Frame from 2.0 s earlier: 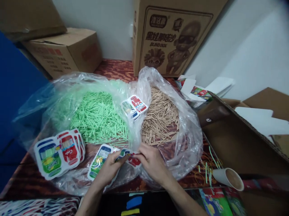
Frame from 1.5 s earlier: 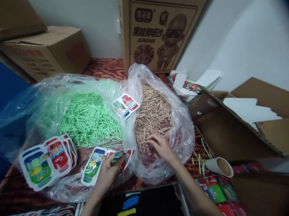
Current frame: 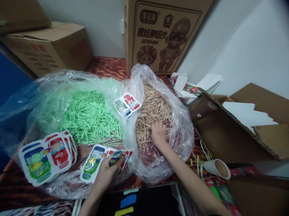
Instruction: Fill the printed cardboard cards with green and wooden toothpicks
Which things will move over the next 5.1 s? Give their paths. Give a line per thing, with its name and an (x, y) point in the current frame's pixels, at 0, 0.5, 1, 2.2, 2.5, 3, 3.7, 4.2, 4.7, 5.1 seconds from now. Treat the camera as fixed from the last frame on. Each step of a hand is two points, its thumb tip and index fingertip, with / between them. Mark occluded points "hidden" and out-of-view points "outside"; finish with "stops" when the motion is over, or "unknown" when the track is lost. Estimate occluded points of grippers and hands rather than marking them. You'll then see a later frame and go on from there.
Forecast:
printed soda-can card pack: (120, 159) (118, 155) (116, 155) (115, 155) (116, 155) (118, 155) (120, 156) (124, 158) (126, 158) (129, 160)
bunch of wooden toothpicks: (158, 125) (161, 119) (158, 136) (147, 157) (158, 144) (154, 149) (154, 150) stops
left hand: (124, 159)/(123, 159) (122, 156)/(121, 154) (120, 156)/(119, 155) (119, 157)/(118, 153) (120, 156)/(118, 153) (123, 156)/(121, 154) (125, 158)/(123, 154) (128, 160)/(127, 158) (131, 160)/(129, 159) (133, 162)/(132, 161)
right hand: (154, 130)/(152, 129) (156, 118)/(156, 121) (151, 137)/(152, 136) (149, 162)/(146, 166) (151, 143)/(150, 147) (150, 147)/(146, 149) stops

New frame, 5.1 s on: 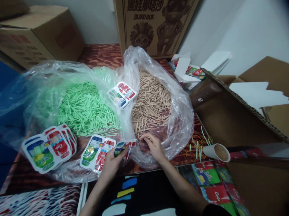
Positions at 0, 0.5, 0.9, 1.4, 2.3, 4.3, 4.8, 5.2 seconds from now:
stack of printed soda-can card packs: (49, 148) (49, 148) (49, 148) (49, 148) (49, 148) (41, 164) (39, 168) (36, 170)
bunch of wooden toothpicks: (149, 139) (149, 139) (150, 139) (145, 124) (133, 132) hidden hidden hidden
left hand: (128, 150)/(128, 150) (128, 150)/(128, 148) (130, 147)/(131, 146) (130, 147)/(130, 149) (126, 146)/(127, 142) (40, 173)/(32, 158) (46, 176)/(20, 164) (47, 174)/(28, 165)
right hand: (145, 137)/(141, 140) (144, 137)/(141, 140) (144, 137)/(141, 140) (147, 119)/(146, 120) (127, 132)/(127, 135) (54, 167)/(52, 147) (54, 175)/(42, 145) (47, 170)/(35, 157)

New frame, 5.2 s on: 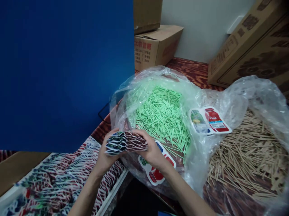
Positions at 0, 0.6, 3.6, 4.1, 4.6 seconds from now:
stack of printed soda-can card packs: (126, 143) (118, 143) hidden hidden hidden
right hand: (132, 149)/(131, 133) (118, 163)/(119, 144) unknown

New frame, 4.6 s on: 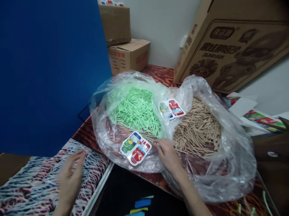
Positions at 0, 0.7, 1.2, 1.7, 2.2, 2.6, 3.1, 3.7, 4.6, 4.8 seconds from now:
printed soda-can card pack: (136, 148) (139, 153) (138, 151) (138, 151) (138, 151) (138, 151) (138, 151) (138, 151) (142, 153) (141, 154)
left hand: (82, 159)/(84, 157) (131, 148)/(131, 148) (124, 134)/(122, 129) (106, 116)/(108, 117) (104, 118)/(106, 118) (103, 118)/(105, 119) (104, 118)/(106, 119) (105, 118)/(107, 119) (139, 151)/(139, 141) (135, 146)/(133, 140)
right hand: (157, 144)/(153, 143) (166, 144)/(158, 139) (139, 122)/(137, 122) (117, 112)/(117, 112) (113, 115)/(111, 109) (125, 115)/(123, 112) (133, 124)/(130, 119) (148, 133)/(140, 130) (149, 138)/(143, 133) (157, 139)/(153, 137)

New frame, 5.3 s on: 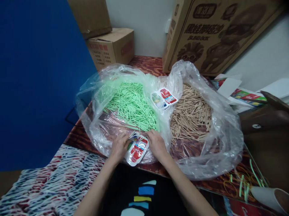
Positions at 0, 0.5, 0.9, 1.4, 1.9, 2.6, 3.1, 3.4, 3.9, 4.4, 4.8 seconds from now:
printed soda-can card pack: (137, 148) (137, 147) (135, 145) (132, 144) (125, 139) (124, 140) (127, 142) (128, 143) (125, 146) stops
bunch of green toothpicks: hidden hidden hidden (145, 122) (153, 129) (150, 131) (150, 134) (151, 138) (150, 133) (144, 136) (149, 143)
left hand: (130, 139)/(130, 143) (129, 141)/(132, 142) (126, 139)/(129, 136) (125, 137)/(127, 138) (117, 134)/(117, 135) (116, 134)/(118, 135) (118, 136)/(120, 137) (119, 137)/(120, 137) (124, 139)/(123, 144) (123, 142)/(120, 148) (123, 142)/(119, 148)
right hand: (148, 136)/(144, 136) (152, 132)/(149, 133) (143, 126)/(142, 125) (145, 125)/(144, 124) (149, 125)/(150, 126) (149, 133)/(149, 135) (147, 136)/(146, 136) (147, 138)/(145, 139) (147, 133)/(149, 137) (149, 138)/(144, 139) (146, 142)/(144, 139)

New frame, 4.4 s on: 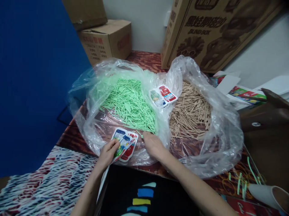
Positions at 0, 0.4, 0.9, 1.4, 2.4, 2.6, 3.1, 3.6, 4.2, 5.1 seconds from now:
printed soda-can card pack: (122, 148) (124, 147) (135, 143) (123, 131) (118, 139) (125, 142) (140, 154) (155, 151) (139, 150) (135, 150)
bunch of green toothpicks: (142, 136) (148, 144) (144, 158) (148, 139) (147, 140) (147, 141) (157, 129) (165, 127) (166, 136) (158, 140)
left hand: (120, 143)/(117, 149) (120, 144)/(116, 150) (135, 140)/(135, 145) (120, 130)/(121, 132) (121, 135)/(118, 135) (122, 135)/(120, 134) (131, 143)/(133, 143) (146, 140)/(147, 140) (134, 139)/(133, 138) (130, 140)/(129, 140)
right hand: (147, 138)/(143, 139) (144, 143)/(142, 140) (137, 151)/(137, 153) (144, 139)/(141, 141) (144, 140)/(140, 143) (143, 140)/(140, 143) (156, 125)/(152, 128) (161, 126)/(159, 129) (160, 135)/(156, 137) (155, 139)/(149, 140)

